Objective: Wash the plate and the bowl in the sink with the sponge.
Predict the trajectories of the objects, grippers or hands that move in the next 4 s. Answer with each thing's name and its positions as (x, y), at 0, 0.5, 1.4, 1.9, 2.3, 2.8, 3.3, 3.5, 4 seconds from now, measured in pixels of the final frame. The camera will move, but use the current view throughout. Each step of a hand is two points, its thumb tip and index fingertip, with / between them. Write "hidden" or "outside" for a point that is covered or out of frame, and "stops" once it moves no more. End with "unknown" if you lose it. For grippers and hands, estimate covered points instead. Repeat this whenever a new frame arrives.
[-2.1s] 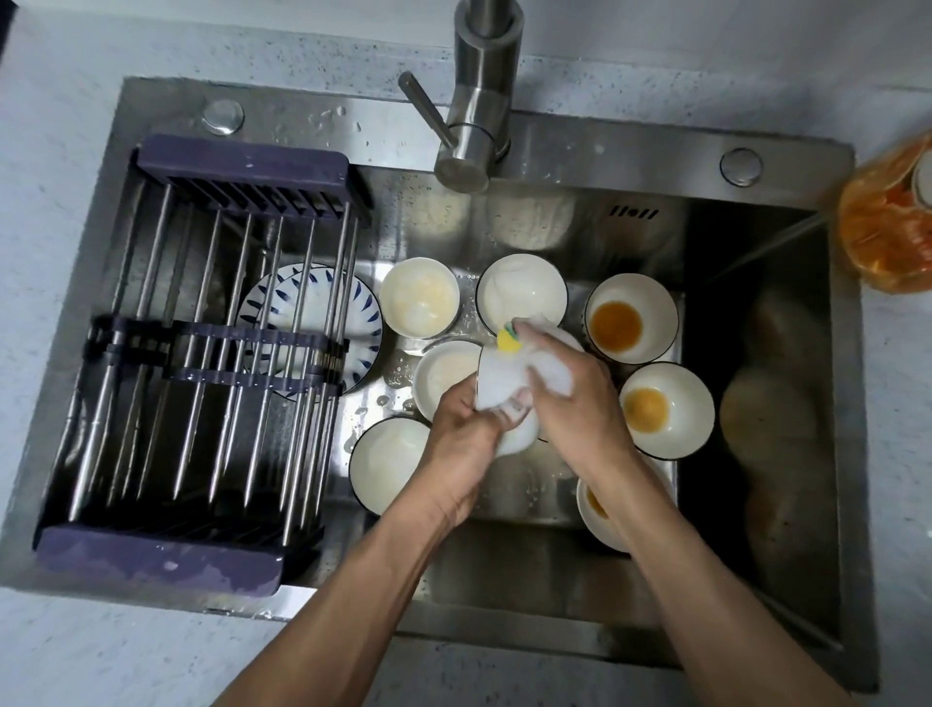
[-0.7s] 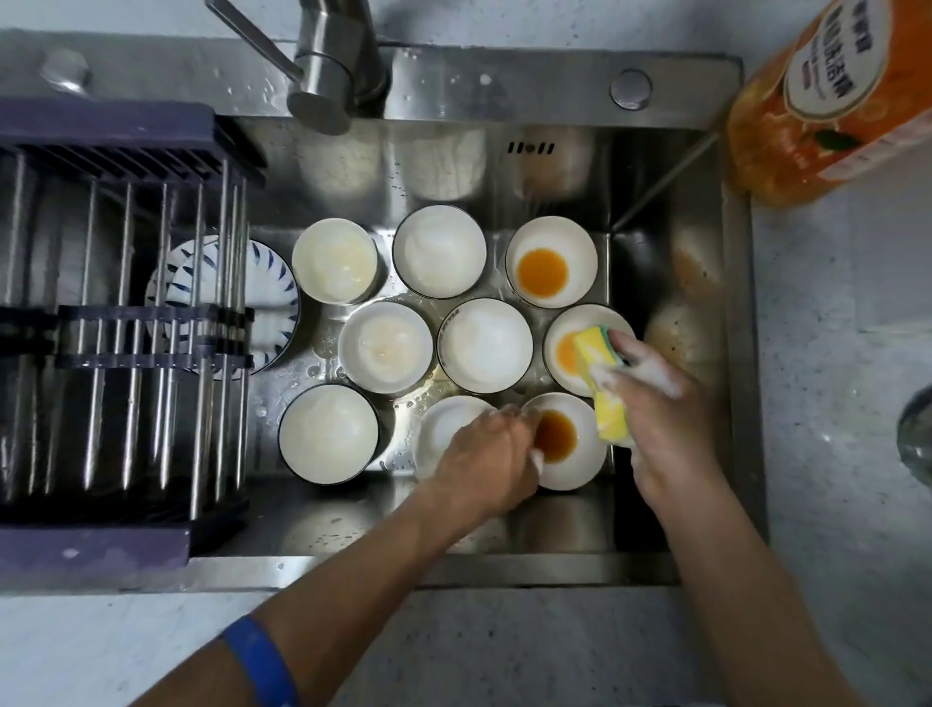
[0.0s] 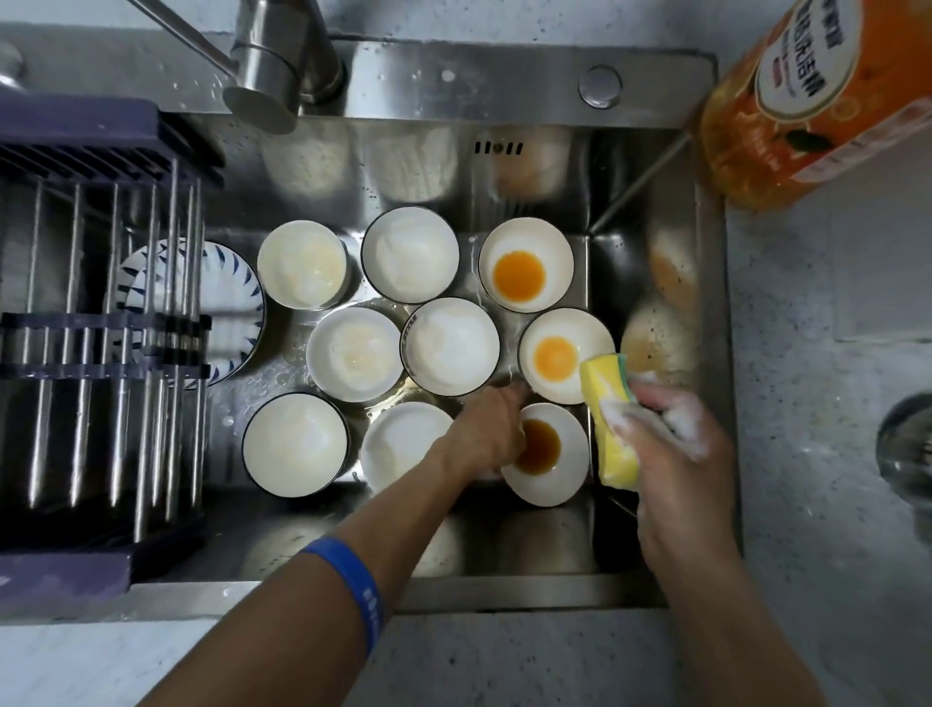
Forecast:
yellow and green sponge: (612, 420) (471, 362) (427, 359) (442, 394) (438, 414) (481, 420) (535, 427) (534, 399) (506, 430)
white bowl with blue flower motif: (545, 453) (479, 368) (443, 375) (449, 363) (454, 366) (451, 368) (481, 420) (494, 435) (500, 453)
left hand: (507, 426)/(522, 401) (449, 397)/(475, 343) (401, 330)/(430, 325) (400, 321)/(426, 323) (415, 338)/(441, 317) (420, 353)/(444, 315) (457, 379)/(472, 384) (506, 409)/(502, 393) (480, 421)/(497, 408)
right hand: (613, 412)/(620, 380) (480, 402)/(474, 379) (435, 388)/(430, 383) (433, 452)/(410, 413) (436, 447)/(411, 401) (448, 439)/(414, 403) (505, 402)/(498, 369) (535, 377)/(526, 355) (521, 477)/(487, 423)

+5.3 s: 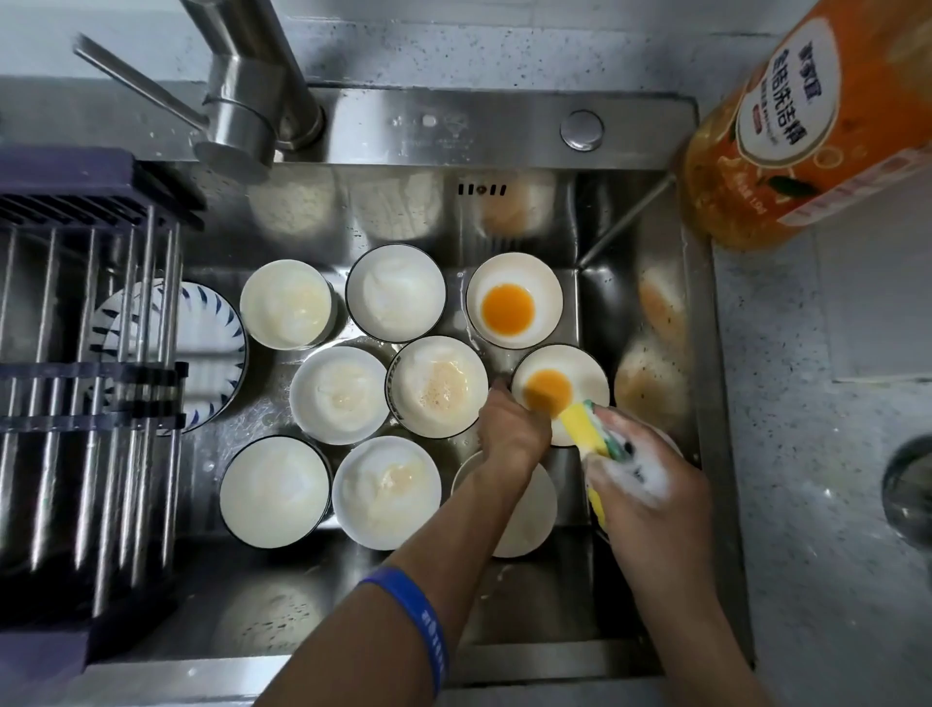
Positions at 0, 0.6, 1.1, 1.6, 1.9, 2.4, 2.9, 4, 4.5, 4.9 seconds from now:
yellow and green sponge: (591, 449) (587, 416) (457, 356) (400, 407) (401, 419) (383, 428) (380, 425) (378, 415) (372, 438) (462, 437)
white bowl with dark rim: (561, 394) (530, 395) (460, 367) (399, 364) (379, 390) (374, 382) (369, 368) (395, 386) (374, 381) (361, 387)
left hand: (546, 406)/(525, 385) (499, 422)/(505, 356) (418, 326)/(437, 315) (360, 311)/(386, 304) (376, 322)/(395, 317) (356, 363)/(380, 310) (347, 362)/(368, 309) (378, 359)/(397, 344) (355, 343)/(387, 351) (350, 354)/(383, 348)
right hand: (587, 455)/(590, 402) (581, 437)/(590, 414) (445, 403)/(437, 408) (414, 457)/(353, 409) (416, 478)/(367, 426) (399, 462)/(359, 431) (389, 463)/(355, 424) (381, 433)/(361, 426) (379, 454)/(352, 432) (434, 369)/(440, 361)

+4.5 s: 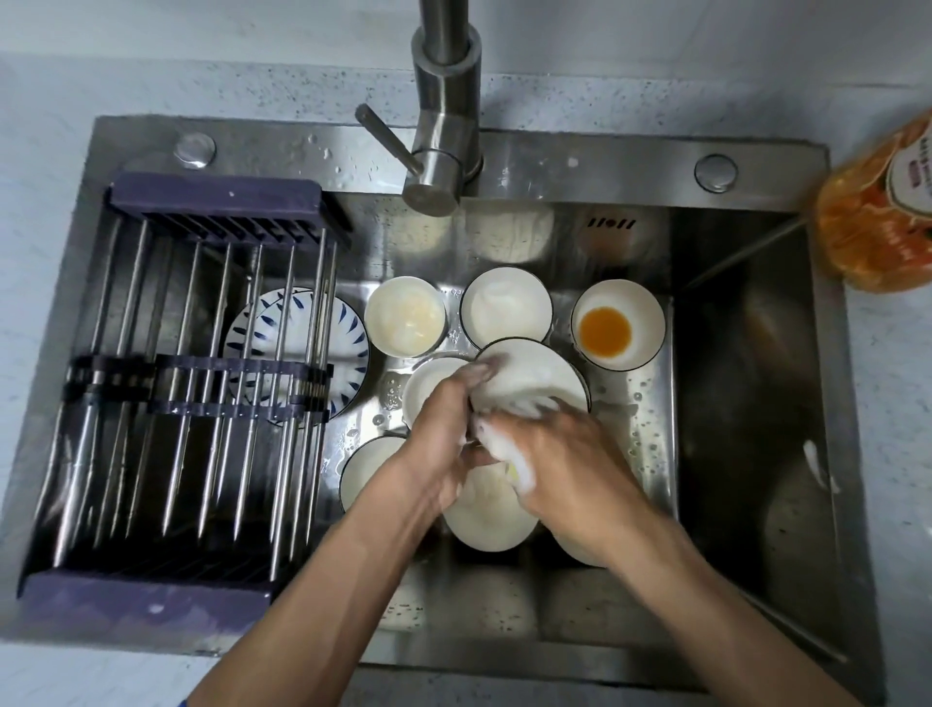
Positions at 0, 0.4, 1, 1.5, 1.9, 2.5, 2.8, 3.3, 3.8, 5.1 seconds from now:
yellow and green sponge: (510, 445) (592, 450) (598, 382) (726, 394) (692, 401) (702, 393) (670, 356) (574, 337) (547, 355) (520, 450)
white bowl with dark rim: (527, 394) (525, 398) (601, 398) (645, 409) (645, 423) stops
bowl with blue stripes outside: (617, 325) (617, 325) (617, 325) (617, 325) (622, 320) (629, 312) (616, 311) (584, 321) (543, 332) (529, 380)
left hand: (495, 358)/(521, 366) (501, 368)/(521, 363) (620, 414)/(629, 386) (638, 467)/(646, 454) (597, 332)/(579, 308) (606, 336)/(621, 276) (583, 334)/(600, 273) (553, 291)/(564, 285) (510, 291)/(525, 277) (511, 370)/(530, 326)
right hand: (514, 460)/(493, 438) (569, 386)/(570, 379) (620, 423)/(603, 376) (725, 413)/(729, 375) (692, 426)/(692, 390) (708, 418)/(706, 374) (651, 378)/(661, 341) (575, 357)/(557, 360) (537, 416)/(509, 374) (525, 443)/(489, 409)

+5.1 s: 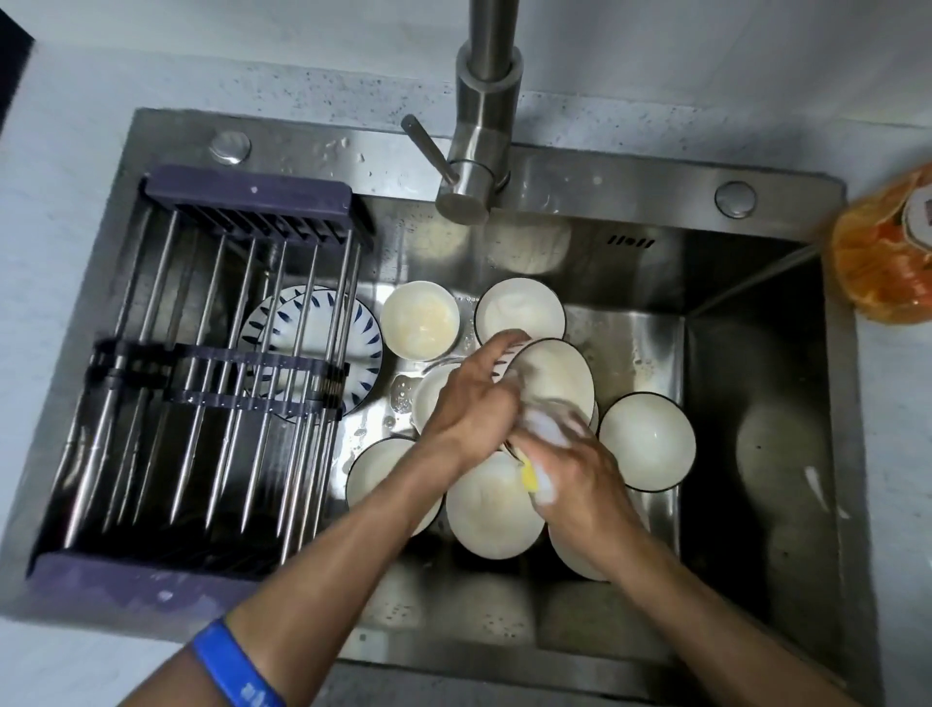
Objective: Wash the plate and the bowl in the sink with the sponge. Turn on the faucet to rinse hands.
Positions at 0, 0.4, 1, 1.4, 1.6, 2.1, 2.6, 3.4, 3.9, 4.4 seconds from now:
yellow and green sponge: (533, 459) (540, 433) (538, 347) (526, 357) (576, 341) (715, 419) (637, 243) (608, 181) stops
bowl with blue stripes outside: (545, 391) (524, 397) (520, 403) (550, 389) (580, 398) (621, 344) (607, 337) (613, 344) stops
curved steel faucet spout: (494, 35) (494, 35) (494, 35) (494, 35) (494, 35) (494, 35) (494, 35) (494, 35) outside hidden
left hand: (528, 380)/(548, 338) (497, 361)/(506, 366) (544, 404)/(543, 378) (542, 392)/(564, 372) (579, 401)/(597, 376) (644, 376)/(650, 362) (583, 415)/(604, 391) (562, 392)/(583, 344) (502, 456)/(549, 420) (386, 499)/(414, 469)
right hand: (537, 453)/(504, 417) (508, 458)/(499, 405) (534, 339)/(518, 316) (547, 389)/(527, 334) (581, 375)/(575, 319) (699, 418)/(730, 417) (643, 301)/(658, 259) (772, 290)/(867, 180) unknown

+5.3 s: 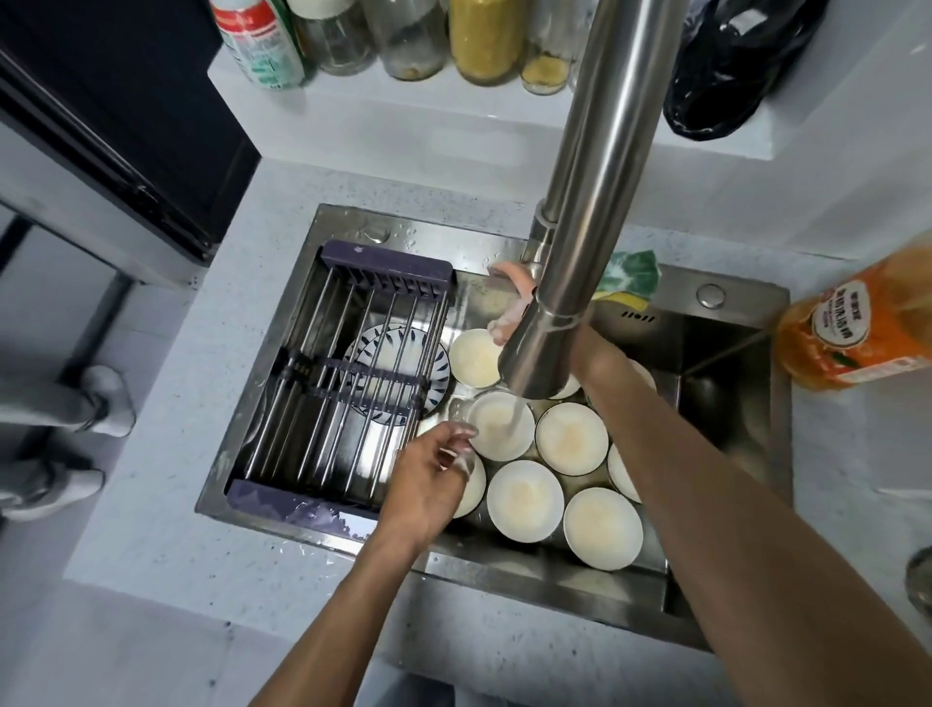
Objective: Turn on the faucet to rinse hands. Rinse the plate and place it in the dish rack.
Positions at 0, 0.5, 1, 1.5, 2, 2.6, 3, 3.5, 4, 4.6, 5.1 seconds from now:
white plate with blue petal rim: (398, 373) (398, 373) (398, 373) (397, 370) (473, 406) (520, 416) (543, 431) (516, 449) (538, 431) (504, 452) (513, 440)
left hand: (464, 451)/(484, 433) (490, 398)/(512, 399) (497, 389)/(517, 388) (391, 384)/(401, 369) (403, 390)/(412, 377) (477, 413)/(485, 411) (492, 445)/(493, 430) (470, 443)/(476, 430) (489, 433)/(486, 421) (451, 438)/(459, 429) (470, 409)/(483, 418)

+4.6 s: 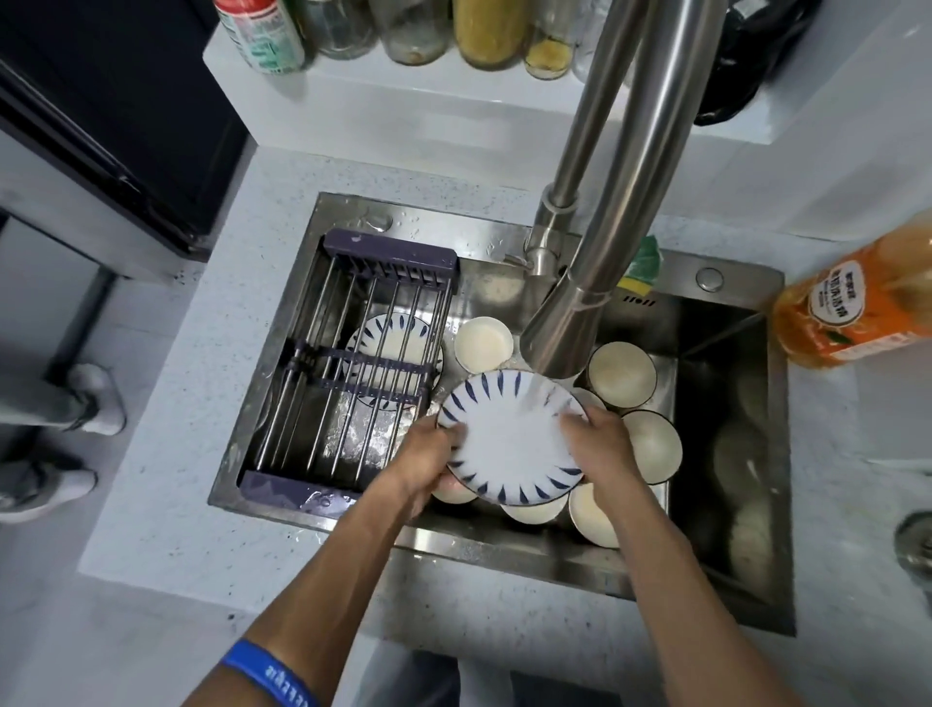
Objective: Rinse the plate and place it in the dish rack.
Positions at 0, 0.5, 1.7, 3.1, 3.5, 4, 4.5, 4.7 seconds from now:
white plate with blue petal rim: (513, 437) (523, 427) (540, 427) (511, 433) (538, 409) (515, 395) (497, 404) (525, 417)
left hand: (462, 426)/(468, 416) (481, 396)/(493, 405) (498, 419)/(496, 417) (572, 433)/(565, 393) (520, 440)/(502, 398) (475, 402)/(484, 394) (457, 416)/(462, 382) (481, 458)/(513, 402)
right hand: (569, 418)/(558, 422) (556, 458)/(571, 412) (606, 427)/(591, 408) (544, 457)/(539, 431) (560, 436)/(564, 411) (558, 413)/(557, 412) (531, 412)/(541, 400) (540, 385)/(514, 392)

